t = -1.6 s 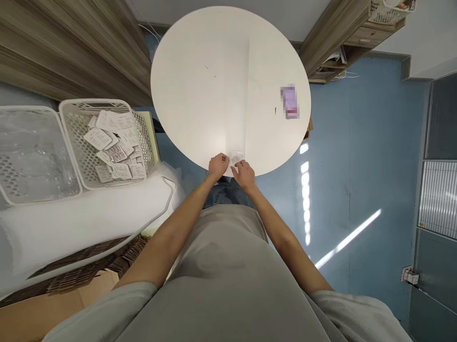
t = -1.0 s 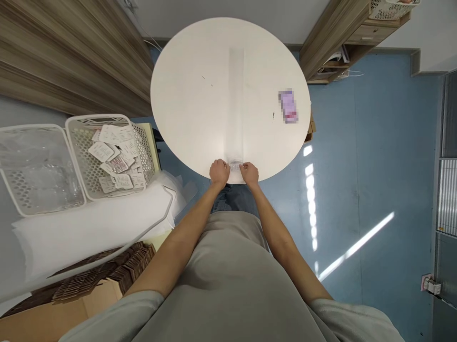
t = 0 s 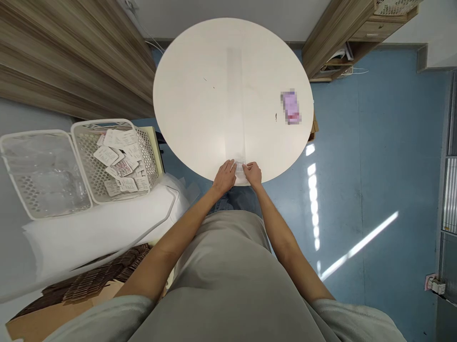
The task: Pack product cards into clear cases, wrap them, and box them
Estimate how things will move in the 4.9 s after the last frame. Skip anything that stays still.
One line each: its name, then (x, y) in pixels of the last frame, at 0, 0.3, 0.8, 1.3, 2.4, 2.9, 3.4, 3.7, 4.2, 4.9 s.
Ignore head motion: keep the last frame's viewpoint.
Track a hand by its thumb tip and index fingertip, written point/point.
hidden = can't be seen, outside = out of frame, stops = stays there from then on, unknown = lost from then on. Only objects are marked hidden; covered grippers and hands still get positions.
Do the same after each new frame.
white foam wrap strip: (236, 116) (234, 118) (232, 119) (238, 116) (233, 120) (233, 134) (234, 131) (235, 129) (233, 140) (231, 144)
left hand: (233, 175)/(238, 163) (235, 174)/(238, 164) (230, 176)/(237, 161) (232, 165)/(234, 161) (233, 158)/(239, 148) (232, 175)/(235, 163) (230, 157)/(228, 160) (231, 153)/(230, 141) (230, 166)/(235, 154) (230, 163)/(229, 161)
right hand: (244, 165)/(247, 166) (244, 165)/(247, 166) (245, 160)/(246, 164) (244, 164)/(241, 159) (238, 160)/(236, 150) (236, 176)/(236, 165) (240, 156)/(241, 157) (240, 153)/(240, 143) (234, 170)/(233, 153) (235, 163)/(236, 158)

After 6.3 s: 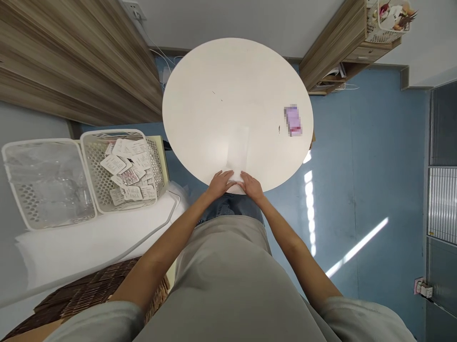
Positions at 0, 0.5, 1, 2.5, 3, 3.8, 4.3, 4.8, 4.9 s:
white foam wrap strip: (237, 159) (237, 151) (237, 160) (236, 166) (235, 177) (234, 168) (237, 178) (213, 164) (204, 163)
left hand: (235, 181)/(236, 173) (231, 165)/(230, 157) (232, 175)/(238, 162) (233, 180)/(239, 169) (235, 188)/(237, 179) (234, 170)/(230, 165) (233, 180)/(231, 176) (211, 170)/(208, 167) (204, 169)/(200, 166)
right hand: (237, 182)/(238, 174) (241, 163)/(240, 156) (235, 175)/(238, 160) (237, 181)/(237, 169) (238, 188)/(237, 180) (239, 168)/(238, 166) (239, 180)/(243, 183) (218, 167)/(222, 169) (211, 165)/(215, 166)

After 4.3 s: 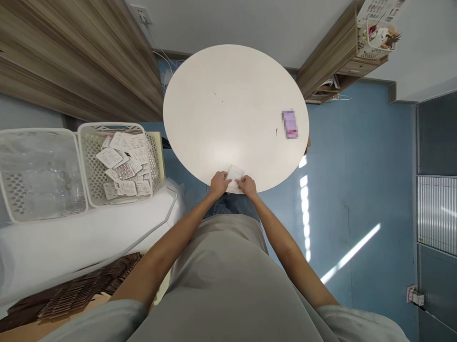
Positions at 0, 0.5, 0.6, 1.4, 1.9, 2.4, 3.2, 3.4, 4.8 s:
white foam wrap strip: (234, 178) (211, 163) (202, 161) stops
brown cardboard mailer box: hidden hidden hidden (58, 338) (58, 338) (58, 338) outside (53, 341) (234, 183)
left hand: (230, 180)/(229, 175) (208, 169)/(206, 165) (201, 167)/(198, 164) (209, 189)/(206, 185) (193, 226)/(187, 222) (124, 301)/(104, 306) (108, 317)/(119, 301) (104, 321)/(119, 304) (241, 196)/(254, 187)
right hand: (236, 180)/(240, 183) (216, 166)/(220, 168) (209, 164)/(213, 165) (231, 184)/(231, 181) (214, 203)/(214, 198) (153, 266)/(149, 256) (128, 301)/(120, 293) (136, 293)/(128, 284) (264, 177)/(264, 181)

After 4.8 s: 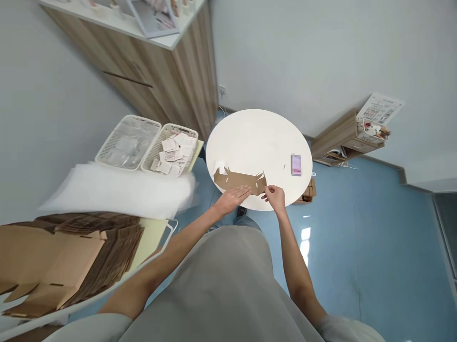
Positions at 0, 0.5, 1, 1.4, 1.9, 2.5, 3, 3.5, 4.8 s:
brown cardboard mailer box: (240, 181) (258, 171) (254, 174) stops
left hand: (241, 194)/(253, 190) (255, 193)/(263, 191) (241, 196)/(245, 184) (243, 192)/(246, 184) (243, 190)/(241, 181) (243, 186)/(245, 183) (238, 183)/(236, 182) (247, 184)/(244, 181) (243, 185)/(244, 184)
right hand: (263, 185)/(262, 190) (274, 185)/(274, 191) unknown

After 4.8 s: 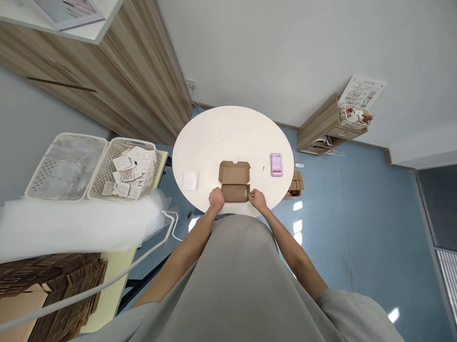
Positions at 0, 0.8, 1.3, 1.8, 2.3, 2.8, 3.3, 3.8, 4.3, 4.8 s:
white foam wrap strip: (190, 181) (190, 181) (190, 181) (192, 182) (211, 183) (232, 197) (237, 192) (237, 192) (239, 192) (243, 187)
left hand: (220, 196)/(222, 194) (221, 196)/(222, 194) (207, 187)/(198, 184) (195, 187)/(182, 183) (207, 189)/(201, 186) (228, 198)/(226, 193) (229, 192)/(228, 193) (228, 193)/(230, 191) (229, 200)/(231, 187) (224, 190)/(224, 179)
right hand: (250, 195)/(250, 196) (248, 194)/(247, 194) (247, 193)/(251, 197) (252, 198)/(253, 203) (243, 195)/(243, 193) (239, 195)/(238, 195) (241, 192)/(242, 196) (240, 193)/(242, 196) (241, 194)/(242, 197) (247, 184)/(249, 187)

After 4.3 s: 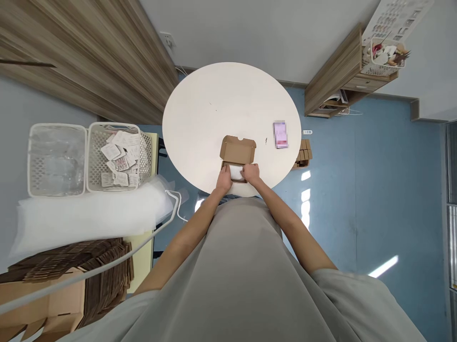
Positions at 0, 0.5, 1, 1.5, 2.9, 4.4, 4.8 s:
brown cardboard mailer box: (237, 158) (237, 158) (236, 159) (237, 158) (238, 167) (241, 174) (240, 173)
left hand: (231, 178)/(231, 165) (224, 168)/(222, 157) (226, 156)/(221, 146) (224, 154)/(224, 146) (229, 180)/(230, 172) stops
right hand: (243, 171)/(244, 174) (248, 160)/(251, 163) (248, 152)/(251, 150) (249, 151)/(249, 146) (254, 176)/(251, 178) (255, 170)/(253, 167) (255, 170)/(253, 166)

